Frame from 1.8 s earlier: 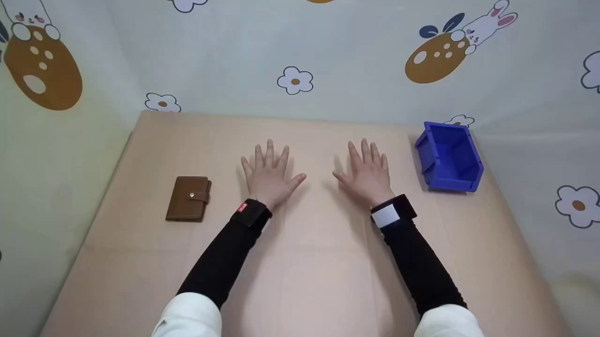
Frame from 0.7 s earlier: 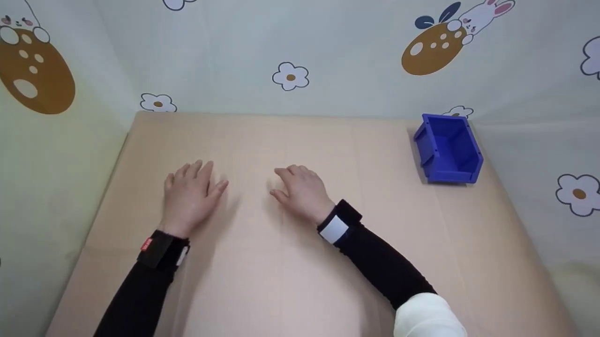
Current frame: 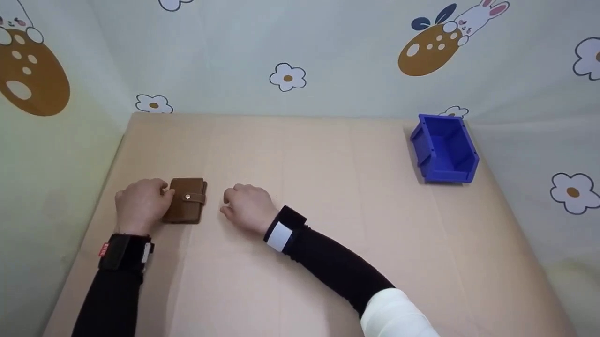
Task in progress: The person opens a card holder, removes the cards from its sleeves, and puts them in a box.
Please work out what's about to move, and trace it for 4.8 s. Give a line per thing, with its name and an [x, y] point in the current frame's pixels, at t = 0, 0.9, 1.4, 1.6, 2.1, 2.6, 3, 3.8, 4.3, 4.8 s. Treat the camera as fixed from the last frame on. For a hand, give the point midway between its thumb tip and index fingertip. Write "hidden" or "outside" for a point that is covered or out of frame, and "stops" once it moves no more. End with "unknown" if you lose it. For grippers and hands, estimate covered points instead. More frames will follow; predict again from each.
brown leather card holder: [186, 200] [186, 200] [187, 200] [188, 201] [192, 201] [213, 194] [258, 182] [318, 173] stops
left hand: [166, 193] [167, 202] [168, 203] [169, 205] [173, 205] unknown
right hand: [222, 208] [204, 214] [201, 218] [202, 218] [205, 214] [225, 207] [271, 194] [329, 186] stops

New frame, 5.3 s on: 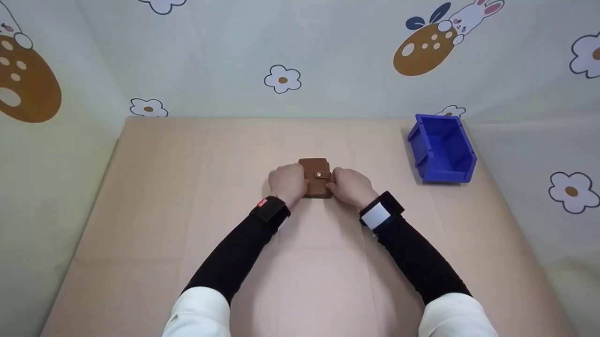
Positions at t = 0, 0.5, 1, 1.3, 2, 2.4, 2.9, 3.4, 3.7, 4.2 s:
right hand: [328, 187] [320, 173] [314, 179] [316, 176] [317, 175] [317, 175] [319, 176] [332, 172] [340, 171] [345, 174]

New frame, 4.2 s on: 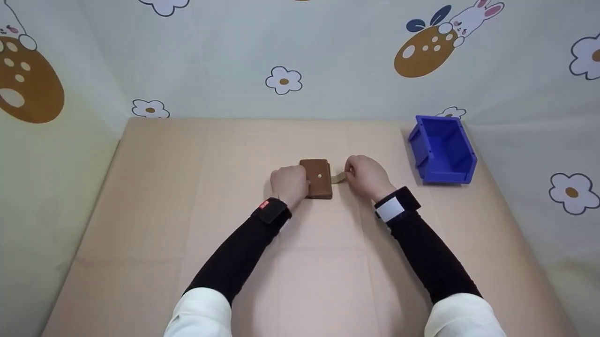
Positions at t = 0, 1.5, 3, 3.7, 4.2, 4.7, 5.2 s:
left hand: [301, 184] [300, 184] [323, 194] [322, 191] [323, 182] [314, 181] [293, 181]

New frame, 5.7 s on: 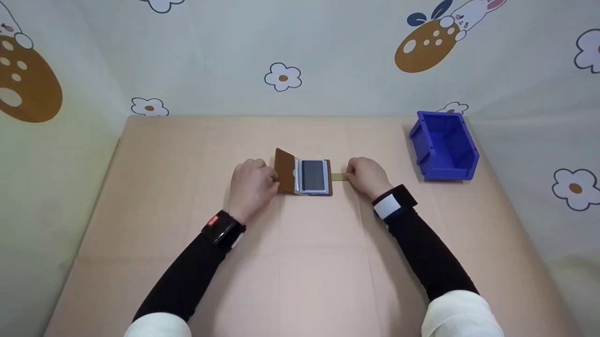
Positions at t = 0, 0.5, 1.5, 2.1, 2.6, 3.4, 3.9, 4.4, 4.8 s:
left hand: [273, 184] [266, 186] [264, 190] [263, 189] [264, 189] [264, 188] [283, 177] [293, 176] [292, 176]
right hand: [343, 178] [344, 178] [344, 177] [326, 172] [320, 172] stops

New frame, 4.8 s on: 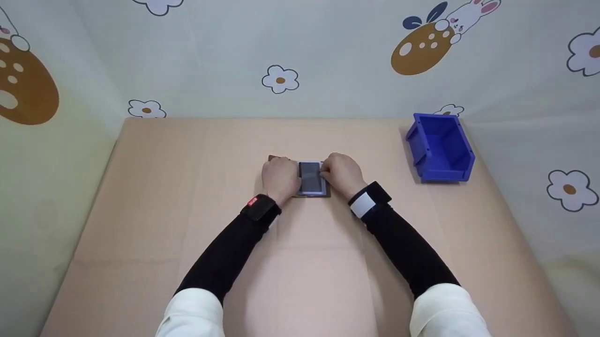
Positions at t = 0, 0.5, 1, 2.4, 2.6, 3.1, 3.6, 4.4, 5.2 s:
black card: [309, 177] [310, 177] [310, 177] [290, 176] [288, 176] [286, 168] [286, 150] [295, 154] [303, 155]
left hand: [290, 178] [291, 181] [292, 183] [271, 182] [270, 183] [266, 176] [265, 161] [274, 165] [282, 167]
right hand: [318, 177] [319, 177] [318, 177] [317, 177] [317, 177] [317, 177] [318, 176] [311, 163] [310, 165]

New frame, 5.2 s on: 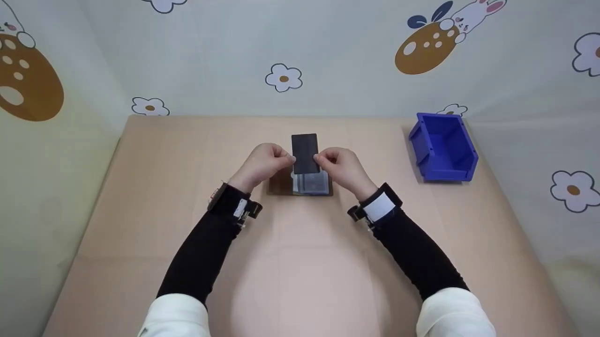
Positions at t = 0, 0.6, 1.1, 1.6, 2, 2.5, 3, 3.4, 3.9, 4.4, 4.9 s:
black card: [306, 154] [348, 142] [416, 133] [447, 137] [455, 141] [439, 159] stops
left hand: [286, 165] [275, 173] [266, 181] [264, 185] stops
right hand: [314, 164] [357, 152] [423, 144] [455, 147] [464, 152] [457, 149] [437, 141] [404, 144] [349, 165] [327, 175] [322, 180]

